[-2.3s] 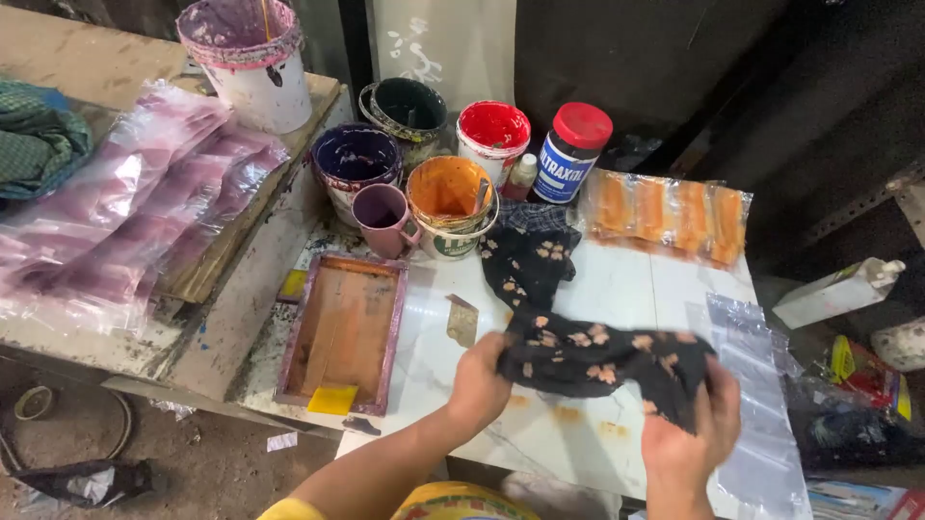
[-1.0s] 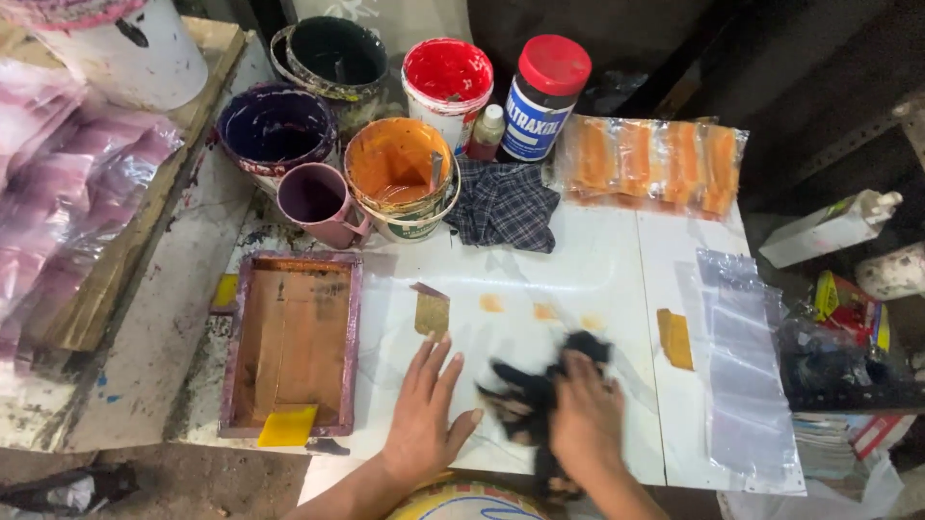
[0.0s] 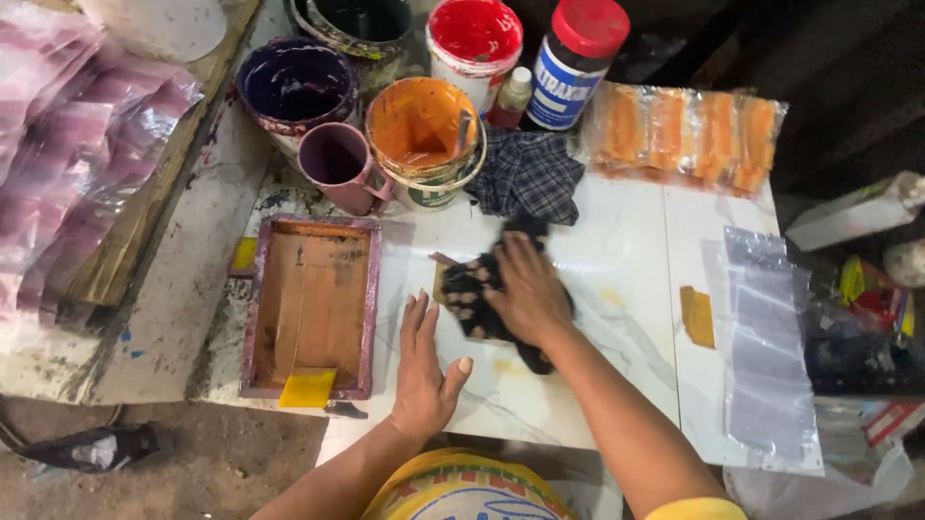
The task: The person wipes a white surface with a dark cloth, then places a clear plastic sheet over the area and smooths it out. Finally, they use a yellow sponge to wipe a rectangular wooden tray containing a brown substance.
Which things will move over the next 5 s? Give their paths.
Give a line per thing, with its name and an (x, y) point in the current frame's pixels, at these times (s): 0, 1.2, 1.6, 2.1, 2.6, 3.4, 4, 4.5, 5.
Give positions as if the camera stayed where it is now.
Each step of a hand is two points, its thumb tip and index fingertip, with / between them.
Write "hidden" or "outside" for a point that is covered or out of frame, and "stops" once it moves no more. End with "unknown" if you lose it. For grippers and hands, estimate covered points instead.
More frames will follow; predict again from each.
black floral cloth: (499, 293) (598, 324) (592, 354) (499, 346) (548, 305) (585, 287) (589, 273) (594, 313) (576, 395)
right hand: (483, 289)/(496, 245) (580, 312)/(612, 276) (577, 346)/(602, 303) (479, 354)/(484, 304) (526, 295)/(555, 257) (565, 272)/(603, 241) (575, 259)/(602, 231) (587, 305)/(595, 273) (568, 397)/(576, 359)

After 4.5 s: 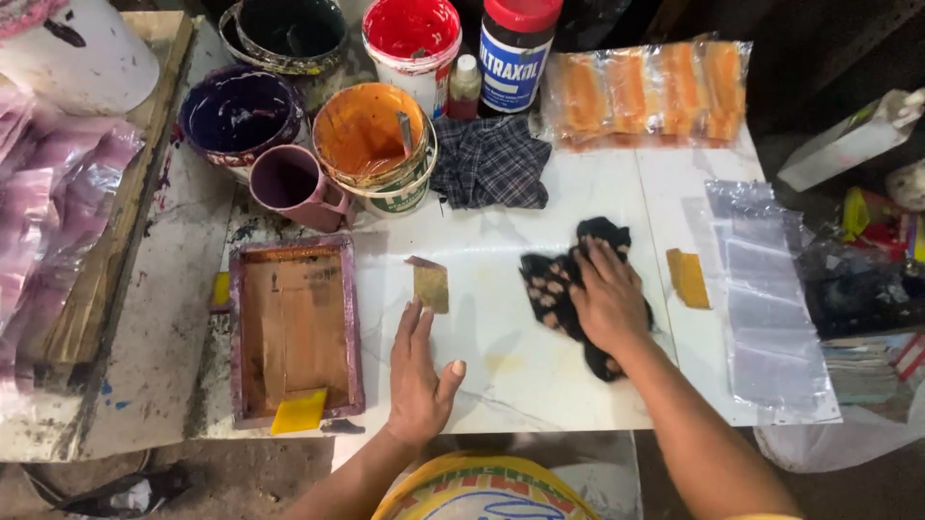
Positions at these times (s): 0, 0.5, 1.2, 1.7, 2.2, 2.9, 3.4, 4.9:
black floral cloth: (581, 292) (572, 378) (560, 391) (566, 396) (600, 302) (581, 315) (504, 371) (498, 366)
left hand: (456, 364)/(429, 311) (448, 366)/(422, 314) (418, 372)/(403, 312) (424, 370)/(405, 311) (438, 369)/(417, 313) (439, 369)/(418, 313) (509, 422)/(489, 329) (481, 363)/(468, 322)
right hand: (572, 286)/(577, 251) (566, 381)/(567, 341) (554, 394)/(564, 365) (550, 406)/(584, 355) (582, 286)/(626, 254) (553, 290)/(594, 249) (514, 342)/(497, 315) (529, 399)/(544, 346)

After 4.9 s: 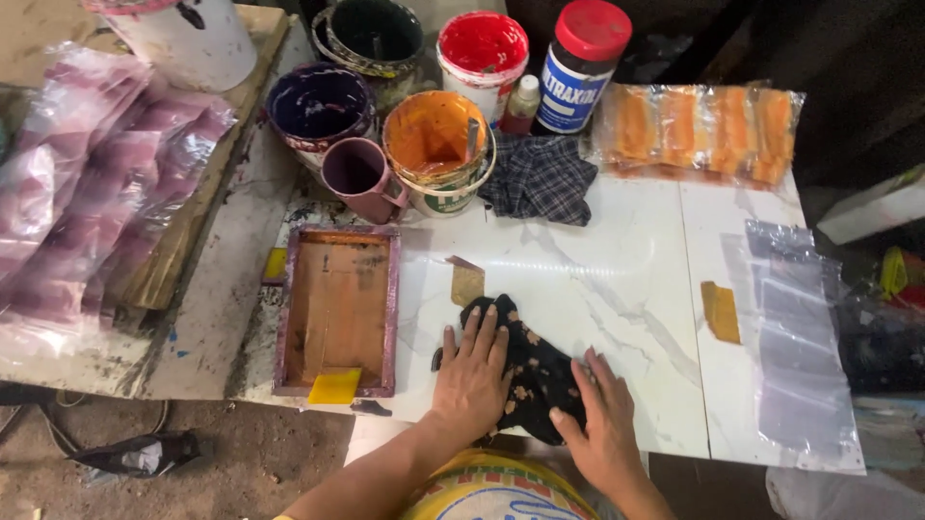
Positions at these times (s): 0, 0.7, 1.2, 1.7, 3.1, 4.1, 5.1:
black floral cloth: (528, 373) (552, 344) (641, 354) (547, 375) (654, 408) (530, 366) (514, 361)
left hand: (512, 367)/(503, 326) (504, 343)/(496, 287) (513, 401)/(490, 326) (501, 394)/(474, 317) (511, 389)/(483, 319) (526, 384)/(513, 332) (498, 387)/(492, 320)
right hand: (555, 409)/(574, 360) (518, 331)/(517, 298) (602, 350)/(608, 306) (500, 421)/(488, 366) (613, 414)/(625, 365) (571, 274)/(571, 246) (509, 389)/(510, 353)

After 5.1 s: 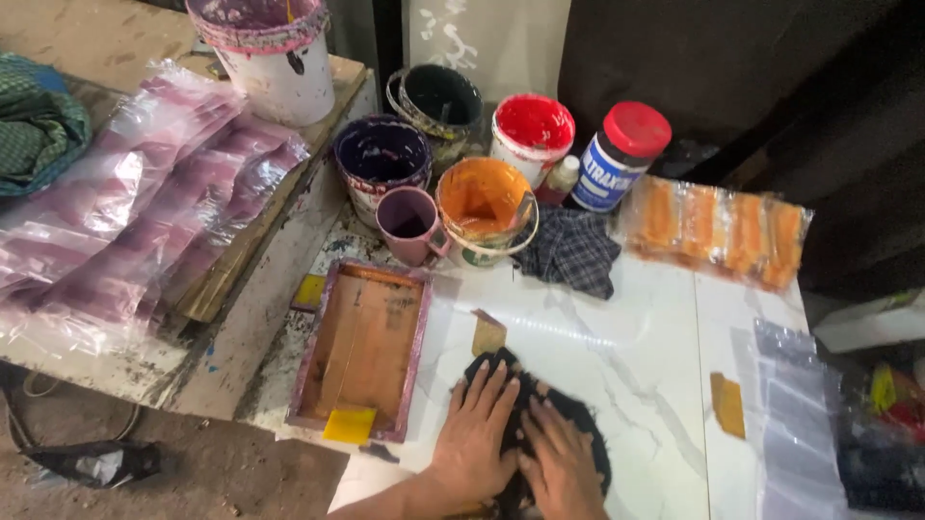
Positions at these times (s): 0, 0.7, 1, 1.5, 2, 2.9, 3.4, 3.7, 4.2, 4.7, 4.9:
black floral cloth: (529, 426) (543, 424) (600, 413) (534, 427) (539, 443) (539, 386) (544, 360) (534, 376) (502, 371) (507, 422) (490, 411)
dark plaid cloth: (568, 251) (568, 251) (568, 251) (568, 251) (568, 251) (584, 290) (625, 347) (638, 435) (557, 391) (661, 420) (651, 332)
left hand: (512, 450)/(515, 381) (510, 449)/(485, 377) (505, 455)/(485, 382) (525, 461)/(506, 383) (521, 459)/(517, 444) (533, 338)/(533, 308) (527, 311)/(522, 289) (502, 332)/(507, 317) (458, 327)/(461, 311) (475, 381)/(481, 363) (456, 375)/(459, 360)
right hand: (520, 454)/(524, 417) (522, 473)/(521, 421) (581, 390)/(604, 356) (498, 461)/(492, 411) (575, 310)/(599, 265) (578, 359)/(579, 329) (612, 422)/(610, 394) (600, 442)/(612, 395) (504, 396)/(517, 358) (619, 412)/(646, 379) (609, 321)/(631, 297)

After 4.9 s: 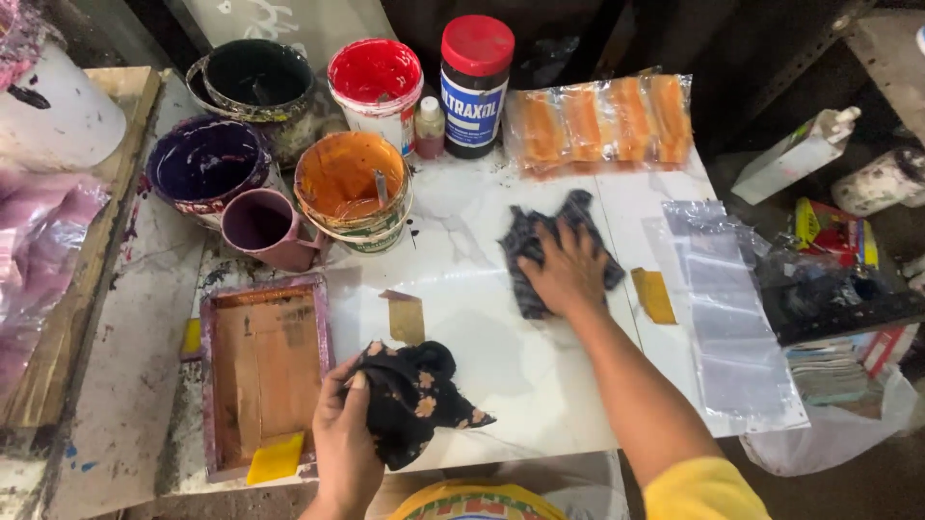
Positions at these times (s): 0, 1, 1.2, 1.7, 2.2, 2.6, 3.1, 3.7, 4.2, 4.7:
black floral cloth: (412, 397) (438, 395) (411, 398) (426, 377) (420, 388) (425, 394) (440, 404) stops
dark plaid cloth: (559, 256) (498, 389) (609, 433) (593, 298) (465, 304) (593, 371) (548, 299) (460, 199) stops
left hand: (362, 376)/(367, 358) (382, 368)/(383, 345) (357, 374)/(358, 350) (377, 348)/(377, 331) (367, 366)/(365, 345) (379, 371)/(379, 350) (413, 392)/(410, 371) (418, 395)/(415, 375) (420, 392)/(416, 369) (410, 390)/(407, 370)
right hand: (518, 259)/(537, 226) (442, 437)/(425, 382) (564, 440)/(575, 390) (557, 305)/(572, 267) (421, 335)/(432, 288) (557, 380)/(572, 334) (519, 343)/(523, 297) (425, 218)/(428, 186) (443, 265)/(457, 228) (453, 302)/(446, 271)

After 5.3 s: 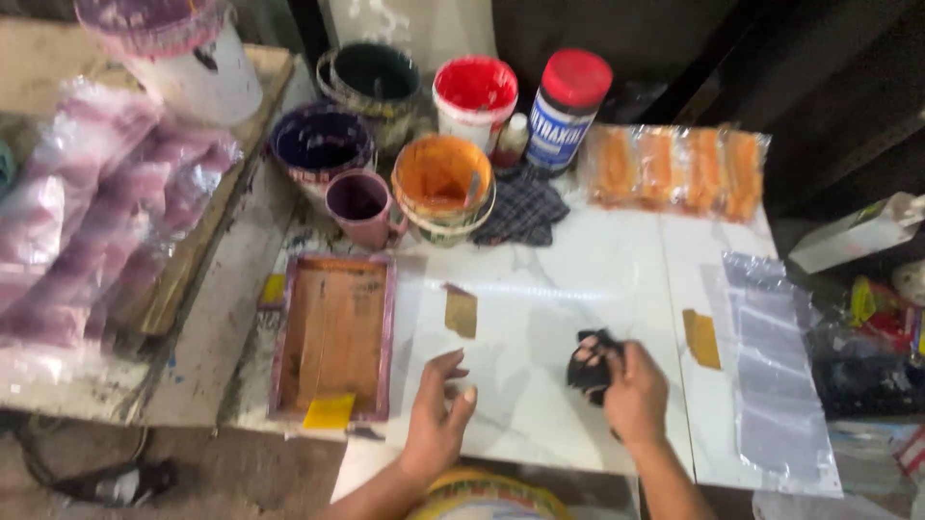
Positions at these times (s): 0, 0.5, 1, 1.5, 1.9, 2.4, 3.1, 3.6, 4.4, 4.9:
black floral cloth: (593, 365) (550, 409) (441, 325) (539, 424) (624, 393) (666, 455) (612, 360) (688, 499) outside (655, 417)
left hand: (469, 392)/(461, 356) (557, 425)/(555, 402) (494, 467)/(498, 434) (441, 428)/(446, 411) (463, 419)/(461, 406) (504, 413)/(495, 369) (498, 405)/(494, 369) stops
right hand: (614, 354)/(618, 363) (561, 398)/(542, 409) (444, 325)/(438, 301) (534, 438)/(509, 409) (598, 398)/(613, 372) (652, 459)/(648, 422) (593, 358)/(609, 327) (705, 514)/(705, 482) outside (676, 424)/(694, 397)

